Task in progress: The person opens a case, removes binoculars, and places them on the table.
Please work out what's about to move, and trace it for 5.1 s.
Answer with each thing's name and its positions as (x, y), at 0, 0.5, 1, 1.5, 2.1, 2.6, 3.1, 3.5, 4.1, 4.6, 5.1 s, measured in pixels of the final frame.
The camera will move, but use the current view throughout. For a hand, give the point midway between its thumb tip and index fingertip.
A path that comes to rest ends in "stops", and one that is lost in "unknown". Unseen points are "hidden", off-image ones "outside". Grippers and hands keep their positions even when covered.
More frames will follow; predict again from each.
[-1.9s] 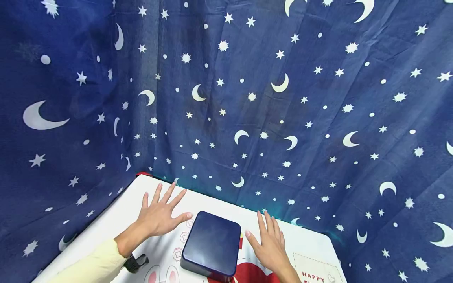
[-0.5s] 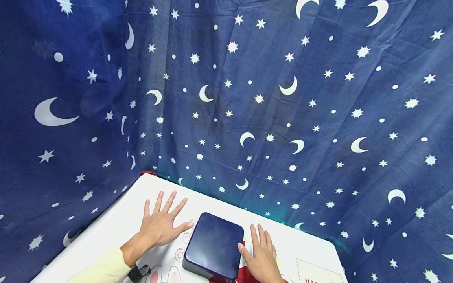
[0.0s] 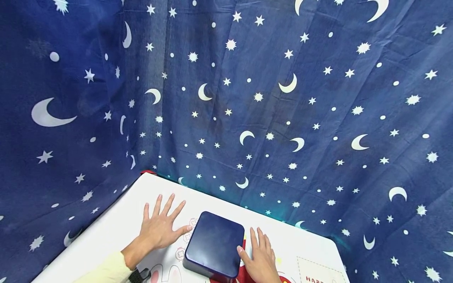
dark blue square case lid: (215, 243) (215, 243) (215, 243) (215, 243) (216, 243) (215, 244) (212, 238) (207, 232) (195, 225) (183, 221) (173, 219)
left hand: (188, 215) (186, 218) (188, 223) (193, 224) (195, 234) (195, 237) (192, 231) (186, 226) (173, 219) (162, 215) (150, 214)
right hand: (246, 239) (245, 241) (245, 244) (244, 247) (241, 251) (241, 251) (239, 245) (234, 239) (221, 231) (210, 227) (199, 225)

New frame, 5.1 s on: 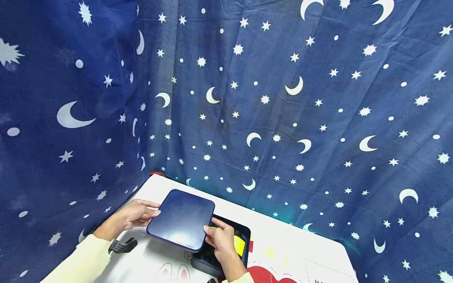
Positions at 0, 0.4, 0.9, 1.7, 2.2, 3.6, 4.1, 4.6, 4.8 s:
dark blue square case lid: (182, 219) (175, 216) (168, 215) (158, 219) (156, 223) (154, 228) stops
left hand: (160, 213) (154, 213) (147, 211) (137, 212) (134, 215) (133, 223) unknown
right hand: (207, 225) (200, 222) (192, 222) (181, 228) (178, 234) (177, 240) unknown

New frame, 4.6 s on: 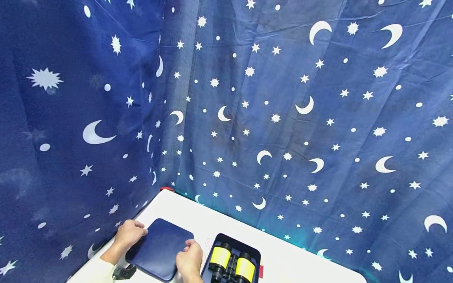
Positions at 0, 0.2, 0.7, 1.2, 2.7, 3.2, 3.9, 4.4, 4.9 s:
yellow and black binoculars: (232, 267) (232, 267) (232, 267) (232, 267) (232, 259) (233, 257) (239, 249) (250, 248) (264, 252)
left hand: (146, 232) (158, 228) (185, 235) (213, 245) (213, 255) stops
right hand: (184, 251) (185, 242) (214, 242) (239, 247) (229, 264) (230, 262) (235, 253) (246, 251) (260, 256)

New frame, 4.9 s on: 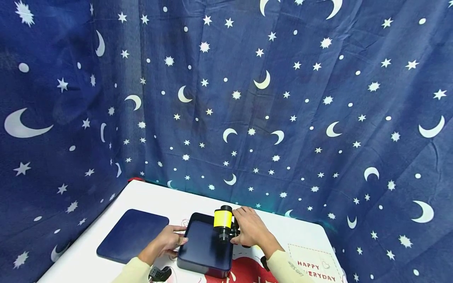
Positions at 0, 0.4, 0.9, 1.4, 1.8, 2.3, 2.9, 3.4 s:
yellow and black binoculars: (234, 224) (243, 225) (252, 227) (261, 229) (269, 230) (272, 230) (268, 235) (267, 241)
right hand: (232, 228) (241, 231) (250, 233) (259, 234) (267, 234) (270, 234) (267, 239) (266, 246)

